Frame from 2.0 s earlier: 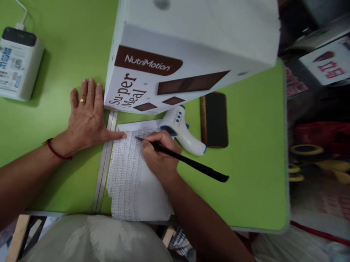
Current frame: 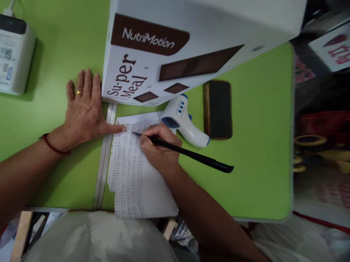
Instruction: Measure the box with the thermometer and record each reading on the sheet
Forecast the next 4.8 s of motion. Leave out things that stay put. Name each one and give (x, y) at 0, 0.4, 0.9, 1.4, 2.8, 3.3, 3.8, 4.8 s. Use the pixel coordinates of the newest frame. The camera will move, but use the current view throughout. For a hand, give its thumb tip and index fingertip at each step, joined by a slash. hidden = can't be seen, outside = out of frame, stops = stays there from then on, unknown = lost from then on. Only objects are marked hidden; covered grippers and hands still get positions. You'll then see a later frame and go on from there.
black pen: (183, 151) (184, 151) (188, 150) (187, 152) (181, 153) (183, 154) (187, 153) (146, 165)
white NutriMotion Super Meal box: (191, 39) (191, 39) (191, 39) (191, 39) (191, 39) (191, 39) (191, 39) (165, 42)
left hand: (131, 132)/(102, 75) (129, 132)/(103, 75) (129, 132)/(106, 75) (128, 131)/(107, 73) (131, 132)/(105, 76) (130, 132)/(107, 74) (131, 133)/(102, 76) (121, 102)/(110, 59)
right hand: (144, 136)/(145, 140) (145, 135)/(146, 139) (148, 136)/(149, 140) (147, 137)/(149, 141) (143, 138)/(145, 142) (143, 137)/(145, 141) (146, 138)/(147, 141) (145, 139)/(130, 136)

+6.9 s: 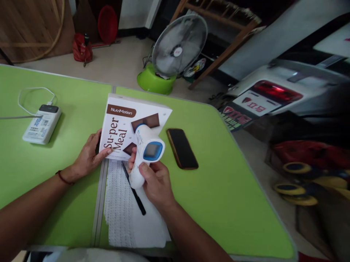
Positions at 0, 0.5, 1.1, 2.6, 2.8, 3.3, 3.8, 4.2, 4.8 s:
black pen: (134, 190) (134, 190) (134, 190) (138, 187) (140, 179) (162, 177) (158, 182) stops
white and blue infrared thermometer: (144, 153) (144, 153) (144, 155) (156, 162) stops
white NutriMotion Super Meal box: (133, 127) (134, 126) (134, 126) (136, 119) stops
left hand: (110, 149)/(111, 134) (112, 149)/(112, 134) (111, 149)/(108, 131) (116, 166)/(99, 128) (118, 172)/(99, 129) (119, 172)/(99, 129) (120, 172)/(101, 130) stops
right hand: (136, 162)/(131, 163) (136, 162)/(131, 165) (135, 165)/(132, 164) (135, 177)/(128, 172) (141, 175)/(135, 160) (142, 168)/(138, 165) (134, 171)/(135, 173) stops

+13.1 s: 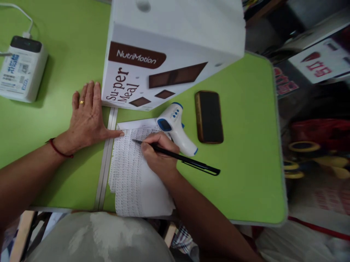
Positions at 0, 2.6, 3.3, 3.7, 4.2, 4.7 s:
black pen: (176, 156) (140, 157) stops
white and blue infrared thermometer: (176, 129) (224, 113) (159, 132) (166, 126) (168, 125) (169, 124)
white NutriMotion Super Meal box: (169, 49) (139, 52) (152, 74) stops
right hand: (143, 144)/(144, 147) (188, 134)/(203, 111) (146, 145)/(142, 145) (153, 138)/(146, 138) (159, 135)/(149, 138) (158, 134)/(148, 130)

